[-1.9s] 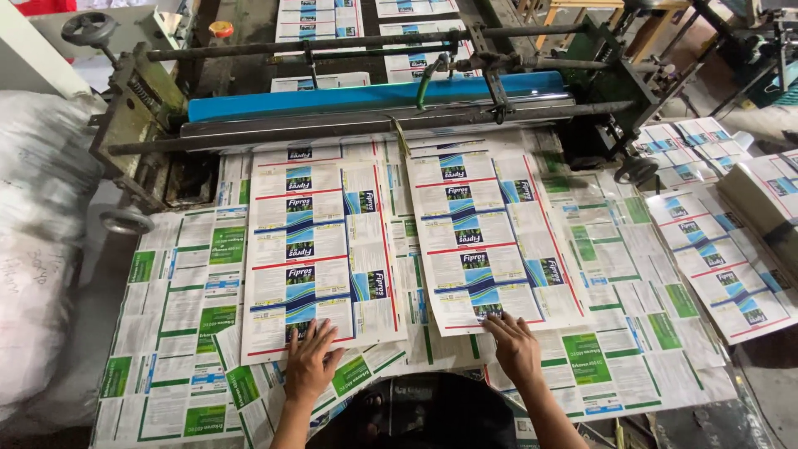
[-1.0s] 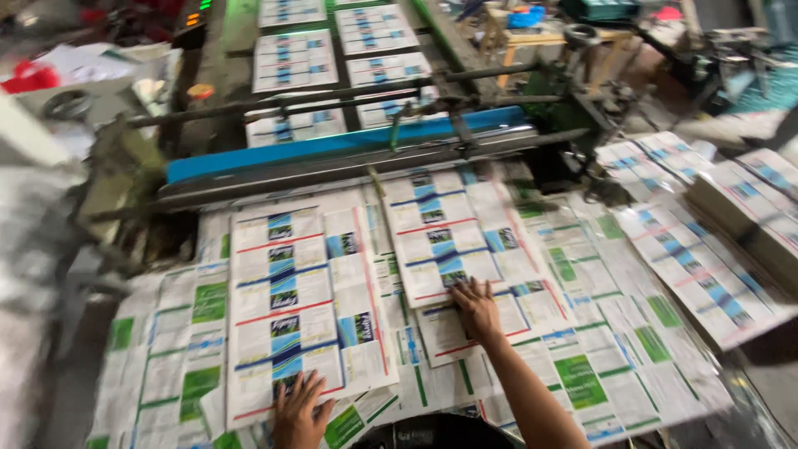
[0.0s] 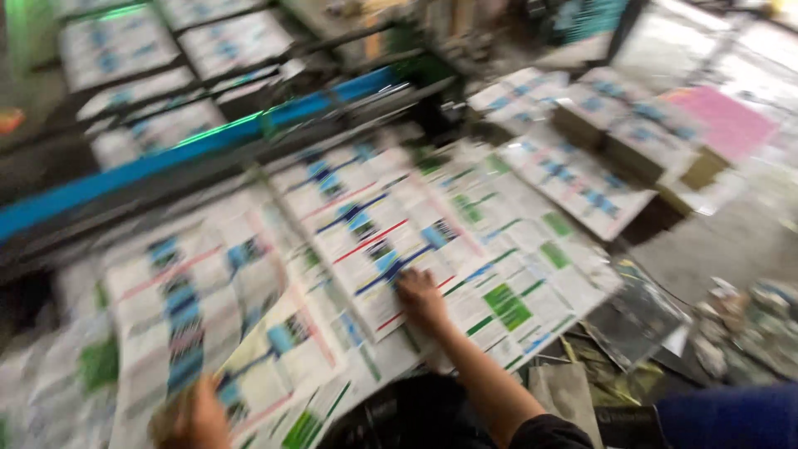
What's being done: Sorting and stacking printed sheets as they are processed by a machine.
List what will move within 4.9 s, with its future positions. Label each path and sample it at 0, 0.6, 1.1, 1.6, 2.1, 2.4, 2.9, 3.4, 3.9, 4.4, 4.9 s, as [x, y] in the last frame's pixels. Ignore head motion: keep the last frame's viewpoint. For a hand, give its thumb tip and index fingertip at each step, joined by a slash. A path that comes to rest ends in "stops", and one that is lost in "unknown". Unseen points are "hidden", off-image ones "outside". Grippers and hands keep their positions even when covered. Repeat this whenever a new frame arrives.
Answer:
printed Fipros sheet: [180, 347] [38, 400] [100, 339] [56, 105] stops
printed Fipros sheet: [397, 249] [397, 249] [397, 249] [397, 249] [371, 229] [364, 217] [362, 230] [347, 207] [339, 190] [230, 83] [230, 83]
printed Fipros sheet: hidden hidden [209, 335] [209, 335] [209, 335] [209, 335] [209, 335] [209, 335] [209, 335] [185, 341] [180, 322]
right hand: [402, 297]/[397, 285] [394, 292]/[392, 279] [399, 292]/[396, 279] [406, 300]/[402, 282] [419, 307]/[405, 291] [425, 270]/[425, 270] [420, 306]/[400, 300] [390, 279]/[378, 269] [390, 267]/[376, 245] stops

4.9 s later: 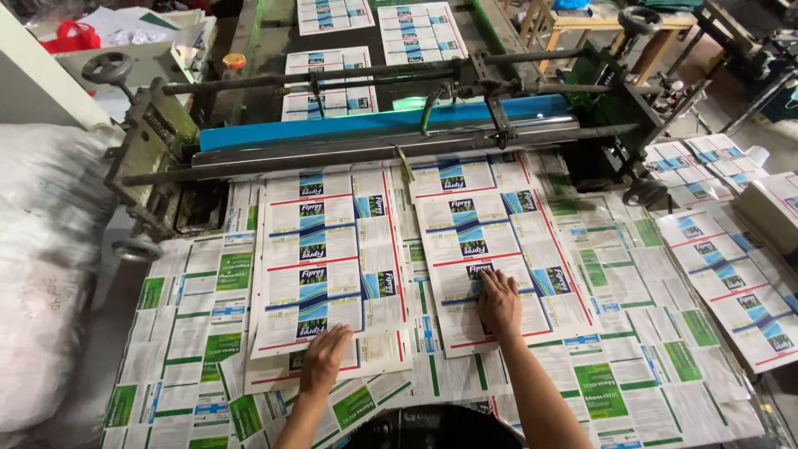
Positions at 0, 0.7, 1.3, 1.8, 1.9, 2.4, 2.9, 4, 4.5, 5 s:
printed Fipros sheet: [327, 259] [326, 78] stops
printed Fipros sheet: [496, 268] [496, 268] [512, 248] [471, 235] [471, 228] [496, 221] [492, 219] [431, 79] stops
printed Fipros sheet: [337, 359] [337, 359] [337, 359] [337, 359] [337, 359] [337, 359] [337, 359] [314, 279] [316, 245] [344, 85]
left hand: [340, 340]/[348, 328] [343, 315]/[347, 305] [341, 369]/[343, 349] [341, 358]/[340, 344] [341, 357]/[340, 343] [343, 367]/[341, 353] [344, 375]/[345, 359] [332, 362]/[342, 348] [338, 305]/[348, 295] [347, 356]/[348, 340]
right hand: [486, 289]/[484, 269] [490, 341]/[485, 308] [505, 318]/[494, 316] [506, 336]/[489, 324] [502, 335]/[487, 322] [488, 303]/[478, 289] [485, 294]/[479, 274] [488, 287]/[484, 274] [489, 285]/[486, 273] [489, 353]/[483, 323]

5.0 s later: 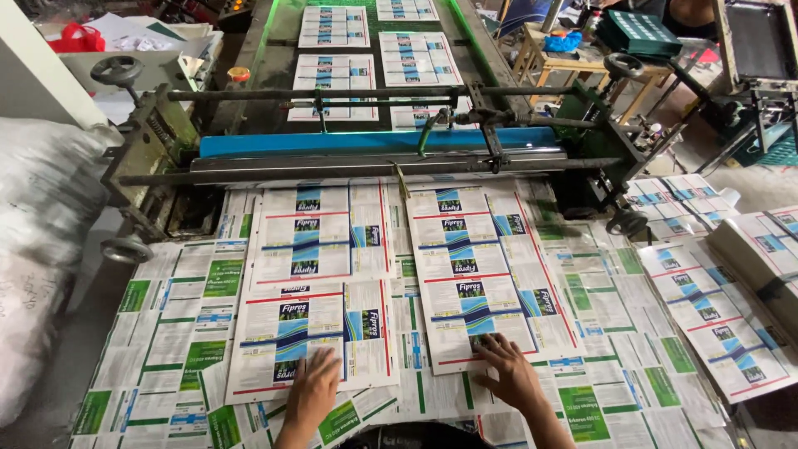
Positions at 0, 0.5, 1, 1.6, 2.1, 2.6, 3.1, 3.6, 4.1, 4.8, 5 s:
printed Fipros sheet: [486, 272] [487, 266] [492, 264] [494, 245] [492, 220] [460, 103] stops
printed Fipros sheet: [312, 337] [312, 337] [312, 337] [312, 337] [312, 337] [364, 244] [347, 267] [354, 239] [369, 112] stops
printed Fipros sheet: hidden hidden hidden hidden [508, 290] [508, 290] [508, 290] [508, 290] [508, 290] [495, 267] [494, 256]
left hand: [338, 373]/[339, 357] [336, 389]/[335, 367] [334, 379]/[333, 367] [333, 375]/[331, 370] [336, 375]/[333, 372] [317, 326]/[322, 324] [332, 373]/[339, 368] [328, 336]/[337, 328] [338, 322]/[347, 316] [344, 384]/[338, 357] [339, 379]/[335, 364]
right hand: [479, 375]/[475, 345] [499, 339]/[493, 340] [503, 328]/[502, 326] [493, 355]/[480, 343] [472, 310]/[463, 295] [477, 307]/[473, 288] [477, 307]/[474, 291] [479, 307]/[476, 291] [478, 312]/[475, 297] [490, 354]/[486, 347] [508, 322]/[503, 323]

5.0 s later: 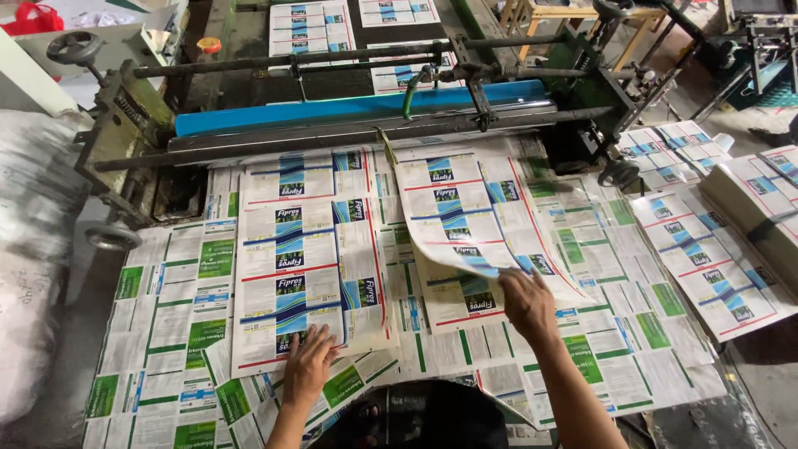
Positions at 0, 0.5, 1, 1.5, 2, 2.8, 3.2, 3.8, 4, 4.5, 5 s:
printed Fipros sheet: [480, 218] [478, 230] [476, 205] [419, 51] stops
printed Fipros sheet: [309, 282] [309, 282] [309, 282] [309, 282] [335, 251] [321, 223] [322, 202] [321, 54] stops
printed Fipros sheet: hidden hidden [507, 273] [507, 273] [507, 273] [507, 273] [507, 273] [507, 273] [475, 239] [484, 220] [478, 217]
left hand: [338, 348]/[334, 334] [335, 341]/[330, 341] [336, 344]/[330, 346] [334, 340]/[328, 340] [318, 337]/[325, 328] [329, 303]/[336, 294] [334, 283]/[343, 274] [346, 360]/[340, 340] [344, 358]/[339, 341] [337, 347]/[334, 342] [339, 348]/[335, 345]
right hand: [502, 283]/[497, 284] [490, 317]/[476, 309] [474, 287]/[463, 273] [478, 283]/[474, 259] [478, 278]/[476, 260] [478, 280]/[476, 263] [478, 280]/[474, 264] [479, 328]/[478, 299] [484, 319]/[480, 307] [501, 307]/[487, 300] [483, 308]/[471, 298]

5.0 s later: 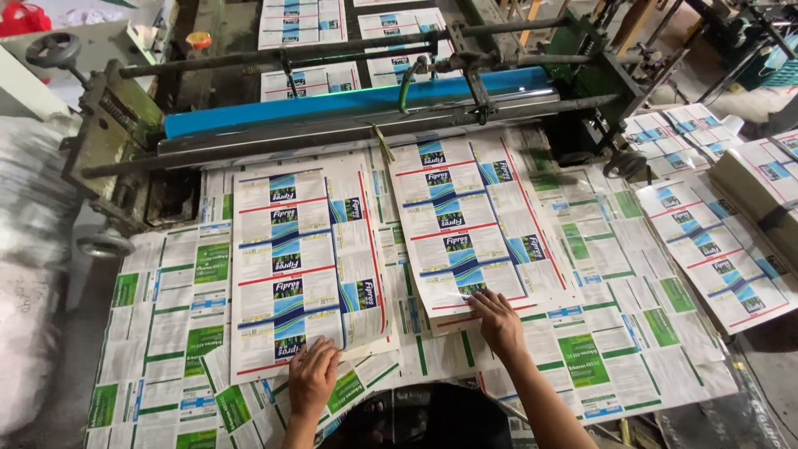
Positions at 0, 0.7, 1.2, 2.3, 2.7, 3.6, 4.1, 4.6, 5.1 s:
printed Fipros sheet: [471, 224] [472, 205] [388, 53] stops
printed Fipros sheet: [305, 268] [305, 268] [293, 263] [294, 224] [273, 68] stops
printed Fipros sheet: hidden [496, 284] [496, 284] [496, 284] [496, 284] [478, 229] [468, 218] [465, 197] [394, 62]
printed Fipros sheet: hidden hidden hidden [272, 316] [272, 316] [272, 316] [272, 316] [272, 316] [279, 263]
left hand: [338, 353]/[334, 350] [338, 355]/[334, 351] [310, 322]/[315, 312] [331, 285]/[340, 277] [345, 341]/[344, 326] [341, 350]/[338, 337] [341, 352]/[337, 339] [340, 352]/[338, 342] [321, 313]/[321, 308]
right hand: [484, 308]/[472, 297] [477, 280]/[471, 257] [481, 274]/[477, 261] [479, 274]/[475, 262] [478, 321]/[475, 299] [496, 312]/[479, 301] [479, 299]/[467, 288] [470, 275]/[459, 251] [476, 267]/[472, 251]

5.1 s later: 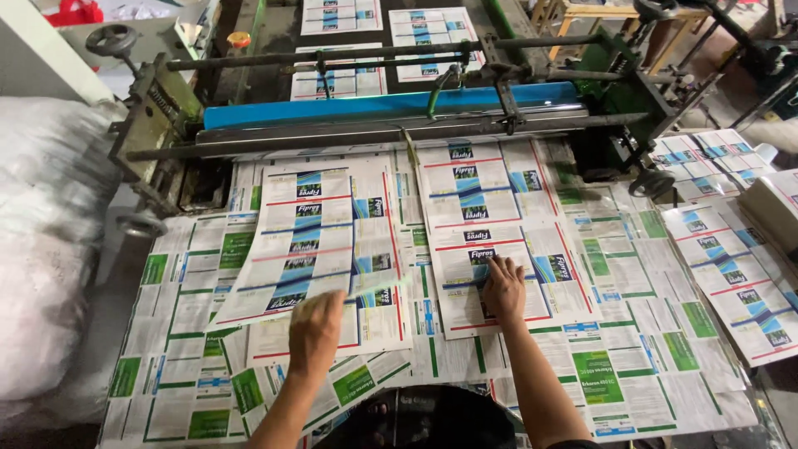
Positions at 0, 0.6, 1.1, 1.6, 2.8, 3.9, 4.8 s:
printed Fipros sheet: [318, 243] [315, 231] [323, 215] [338, 71] stops
printed Fipros sheet: [509, 274] [509, 274] [509, 274] [509, 274] [495, 227] [477, 179] [477, 179]
printed Fipros sheet: hidden [303, 301] [303, 301] [303, 301] [303, 301] [338, 232] [333, 205]
left hand: [337, 305]/[338, 300] [342, 323]/[352, 312] [350, 284]/[360, 277] [348, 348]/[343, 333] [347, 345]/[340, 345] [328, 314]/[334, 307] [344, 284]/[355, 276]
right hand: [492, 273]/[490, 257] [492, 275]/[491, 257] [495, 276]/[494, 262] [488, 334]/[487, 300] [493, 313]/[484, 300] [491, 277]/[489, 261] [492, 275]/[490, 263]

